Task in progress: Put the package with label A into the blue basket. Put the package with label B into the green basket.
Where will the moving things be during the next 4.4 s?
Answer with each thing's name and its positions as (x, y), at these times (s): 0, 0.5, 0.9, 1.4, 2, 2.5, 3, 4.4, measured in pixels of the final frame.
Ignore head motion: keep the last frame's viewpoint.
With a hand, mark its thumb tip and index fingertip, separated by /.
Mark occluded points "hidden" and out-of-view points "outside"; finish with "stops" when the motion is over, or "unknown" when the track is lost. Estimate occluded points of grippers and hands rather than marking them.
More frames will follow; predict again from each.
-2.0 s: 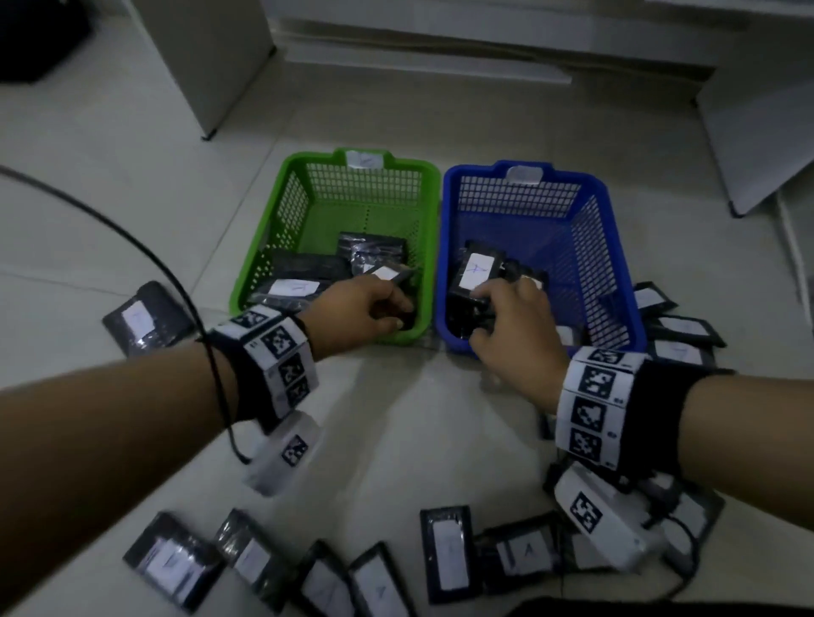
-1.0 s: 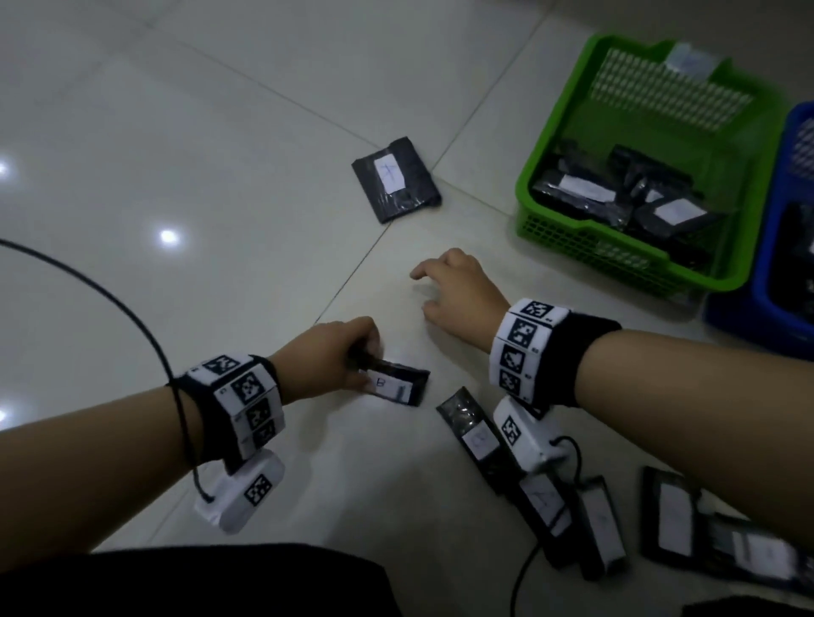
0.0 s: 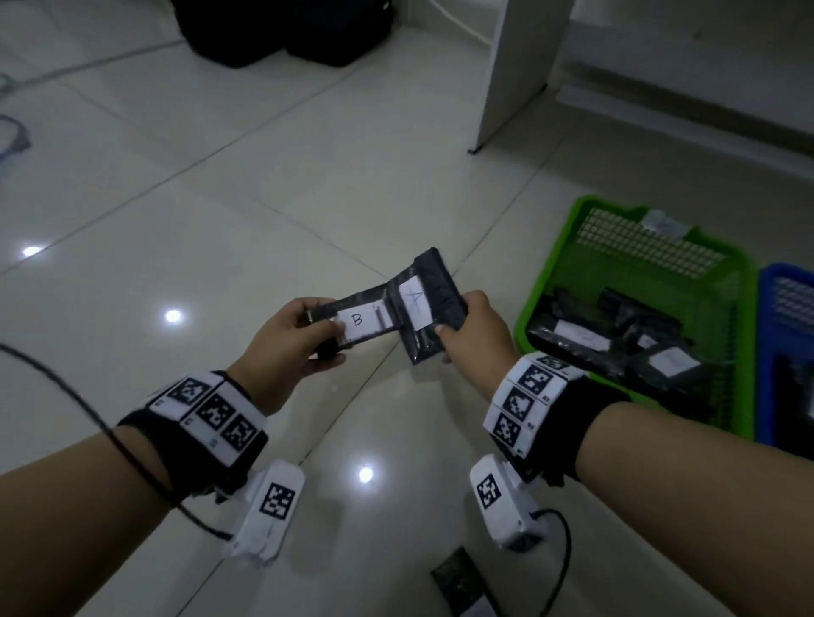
black package labeled B: (356, 321) (588, 250) (698, 330) (670, 335) (684, 324) stops
wide black package labeled A: (426, 304) (703, 313) outside outside (797, 354) (809, 362) stops
small black package labeled B: outside outside outside outside outside outside outside (783, 402)
left hand: (338, 327)/(336, 313) (593, 249)/(586, 231) (743, 343)/(706, 321) (705, 365)/(694, 335) (782, 412)/(786, 384) outside outside (799, 420)/(782, 376)
right hand: (436, 326)/(450, 310) (742, 337)/(740, 319) outside outside outside outside outside outside

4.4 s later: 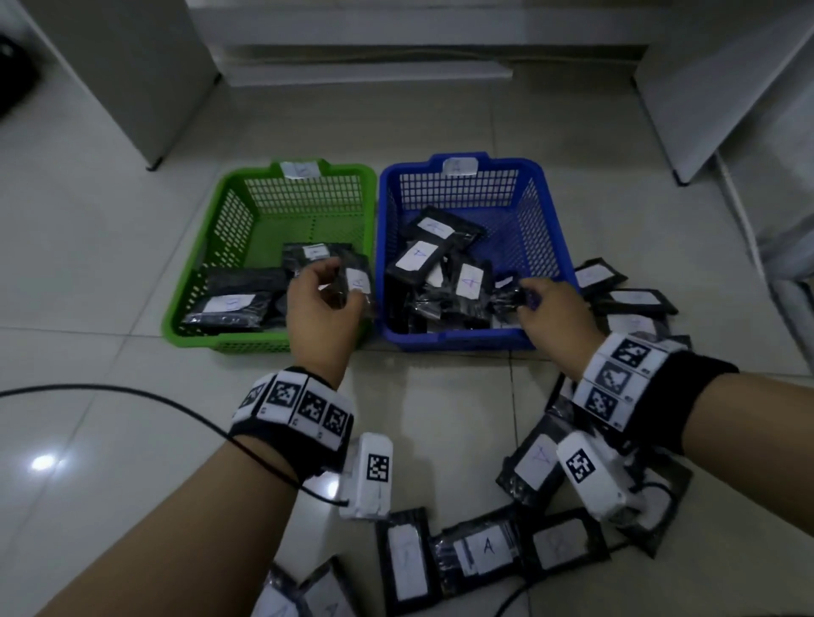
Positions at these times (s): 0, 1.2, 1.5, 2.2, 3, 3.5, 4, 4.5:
small black package labeled B: (352, 281) (338, 293) stops
black package labeled A: (535, 463) (543, 459) (542, 450) (371, 399) (298, 308) (491, 298) (501, 294) (501, 294)
black package labeled B: hidden (602, 416) (582, 409) (454, 425) (365, 362) (315, 325) stops
narrow black package labeled B: hidden hidden hidden hidden hidden hidden (623, 416) (639, 411)
left hand: (359, 290)/(340, 263) (549, 492)/(524, 431) (540, 473)/(525, 458) (373, 425)/(363, 402) (284, 338)/(264, 322) (481, 310)/(463, 296) (536, 364)/(536, 355) (576, 423)/(549, 390)
right hand: (520, 307)/(521, 284) (615, 440)/(633, 390) (572, 438)/(589, 369) (470, 411)/(460, 381) (350, 311)/(348, 284) (567, 362)/(550, 331) (633, 400)/(627, 364) (616, 448)/(638, 412)

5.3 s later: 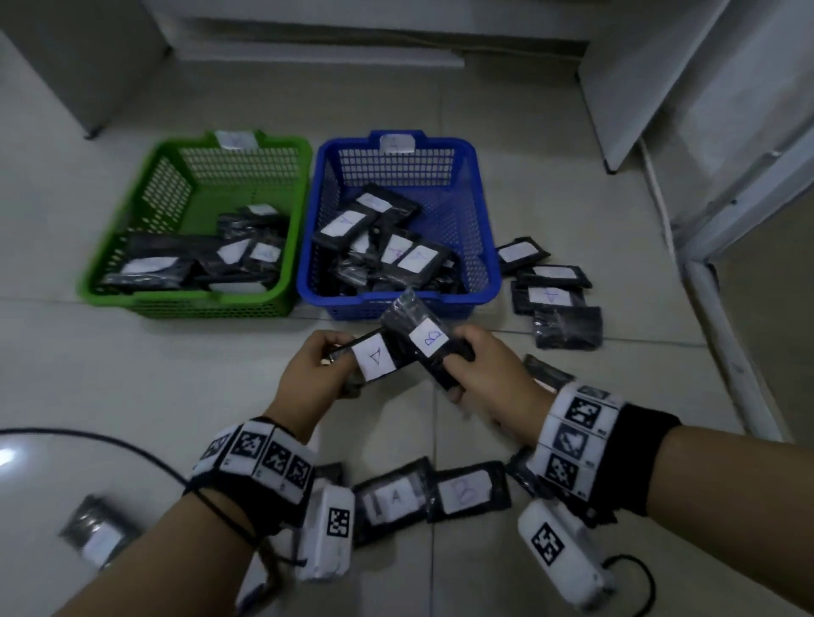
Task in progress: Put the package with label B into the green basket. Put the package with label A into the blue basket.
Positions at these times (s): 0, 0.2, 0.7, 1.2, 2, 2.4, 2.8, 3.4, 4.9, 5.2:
black package labeled A: (375, 356) (288, 351) (234, 307) (396, 254) (431, 246) (431, 246) (431, 246) (431, 246) hidden hidden
narrow black package labeled B: (426, 336) (323, 276) (258, 249) (259, 255) (259, 255) (259, 255) (259, 255) (259, 255) hidden hidden
black package labeled A: (523, 411) (523, 411) (523, 411) (523, 411) (542, 401) (540, 400) (484, 289) (442, 266) stops
black package labeled B: (545, 462) (545, 462) (545, 462) (545, 462) (556, 462) (553, 467) (526, 403) (442, 332) (227, 258) (227, 258)
black package labeled A: hidden hidden hidden hidden hidden hidden hidden hidden (217, 555) (204, 431)
black package labeled B: (319, 508) (319, 508) (319, 508) (319, 508) (319, 508) (319, 508) (319, 508) (319, 508) (312, 505) (312, 406)
left hand: (358, 350)/(353, 347) (264, 355)/(266, 346) (206, 326)/(187, 308) (384, 262)/(365, 256) (548, 433)/(519, 375) (545, 441)/(508, 399) (469, 308)/(459, 282) (360, 269)/(364, 261) (243, 538)/(237, 499) (184, 412)/(183, 389)
right hand: (444, 358)/(441, 345) (340, 293)/(335, 272) (297, 266)/(284, 241) (494, 320)/(468, 299) (553, 465)/(580, 413) (554, 470)/(572, 430) (531, 384)/(533, 377) (456, 312)/(454, 306) (307, 532)/(296, 469) (302, 386)/(306, 365)

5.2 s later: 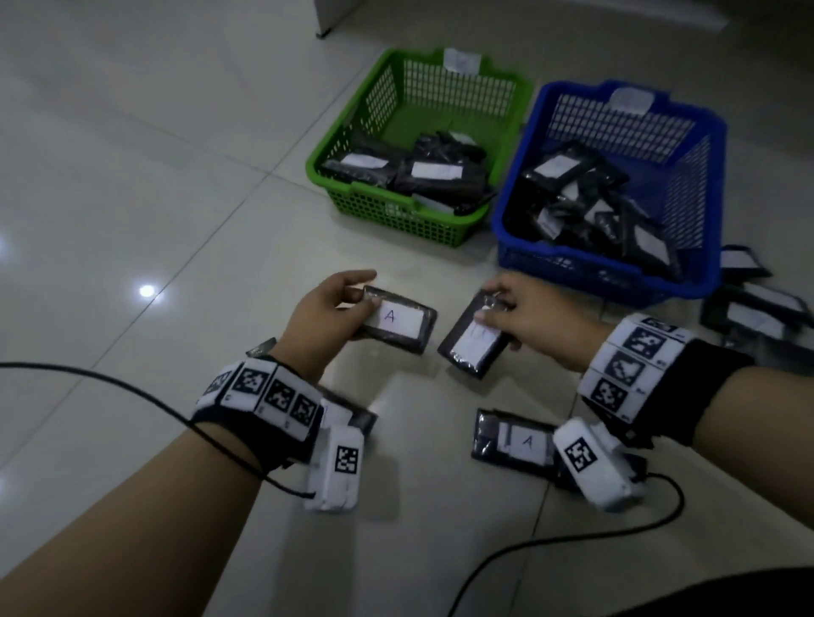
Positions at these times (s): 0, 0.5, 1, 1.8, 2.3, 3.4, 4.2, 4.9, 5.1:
black package labeled A: (398, 319) (481, 192) (566, 229) hidden hidden hidden hidden hidden hidden
black package labeled B: (477, 336) (586, 199) (644, 202) (427, 167) (416, 162) (416, 162) hidden hidden hidden
narrow dark package labeled B: (269, 365) (269, 365) (269, 365) (268, 374) (268, 379) (367, 217) (479, 148) hidden hidden
black package labeled A: (345, 415) (345, 415) (345, 415) (345, 415) (345, 415) (458, 183) (624, 179) (623, 194) (623, 194)
left hand: (375, 299)/(377, 279) (455, 201)/(451, 179) (554, 231)/(545, 200) (276, 345)/(279, 327) (275, 392)/(232, 377) (364, 246)/(348, 223) (489, 170)/(466, 142) (531, 450)/(529, 405) (506, 482)/(519, 418)
right hand: (474, 314)/(479, 297) (608, 186)/(618, 166) (670, 200)/(684, 182) (444, 163)/(458, 154) (339, 364)/(332, 359) (466, 188)/(469, 173) (628, 196)/(651, 180) (601, 451)/(593, 422) (609, 497)/(606, 454)

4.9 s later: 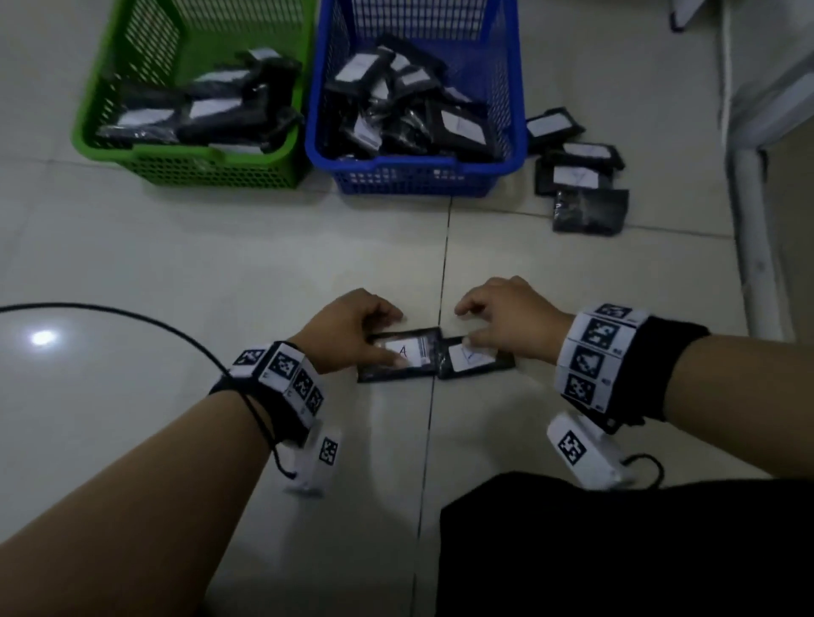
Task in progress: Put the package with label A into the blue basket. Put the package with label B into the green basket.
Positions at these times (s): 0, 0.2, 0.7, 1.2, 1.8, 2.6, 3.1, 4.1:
shiny black package labeled A: (401, 354) (406, 349) (406, 182) (416, 105) stops
black package labeled B: (474, 356) (471, 352) (477, 180) (484, 100) (294, 7) hidden hidden hidden
shiny black package labeled A: (590, 211) (590, 211) (590, 211) (590, 211) (590, 211) (590, 211) (590, 211) (614, 231)
left hand: (403, 356)/(398, 317) (394, 390)/(396, 331) (393, 190)/(391, 151) (409, 115)/(395, 98) (217, 32)/(228, 32) outside/(311, 6) (566, 99)/(575, 96) (567, 189)/(584, 161)
right hand: (462, 335)/(455, 312) (480, 370)/(475, 335) (472, 186)/(480, 170) (490, 116)/(487, 92) (317, 18)/outside (433, 26)/(420, 21) (611, 174)/(623, 161) (643, 219)/(647, 212)

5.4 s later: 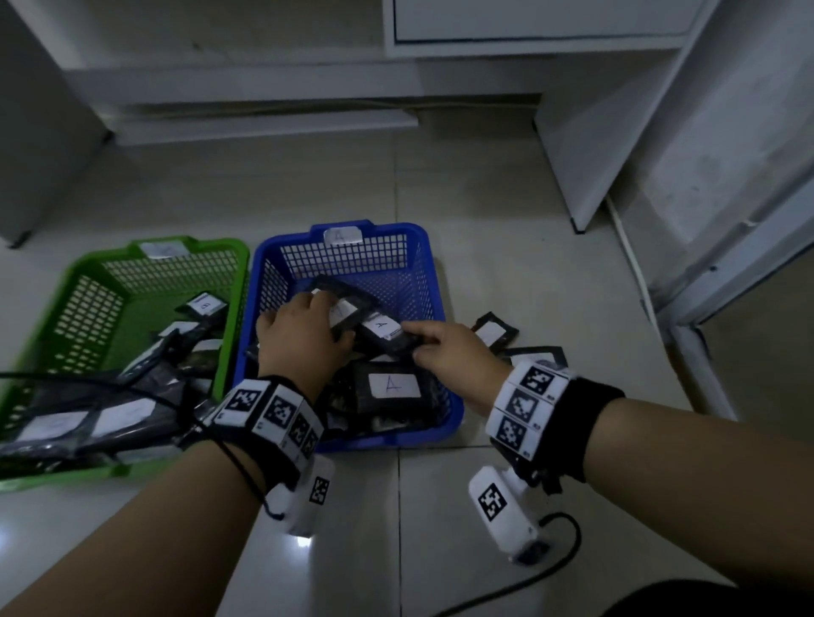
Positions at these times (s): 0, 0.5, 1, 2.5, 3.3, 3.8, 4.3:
black package labeled B: (491, 333) (493, 336) (502, 328) (111, 281) (156, 337) (156, 340) (155, 344)
black package labeled A: (534, 359) (522, 366) (523, 376) (253, 277) (279, 308) hidden hidden
left hand: (350, 328)/(330, 297) (482, 331)/(482, 318) (492, 350)/(490, 303) (114, 314)/(80, 287) (161, 364)/(161, 341) (230, 307)/(240, 298) (258, 350)/(248, 294)
right hand: (413, 354)/(400, 323) (540, 348)/(525, 335) (538, 392)/(535, 358) (261, 289)/(256, 278) (265, 312)/(270, 311) (357, 292)/(354, 296) (396, 324)/(374, 320)

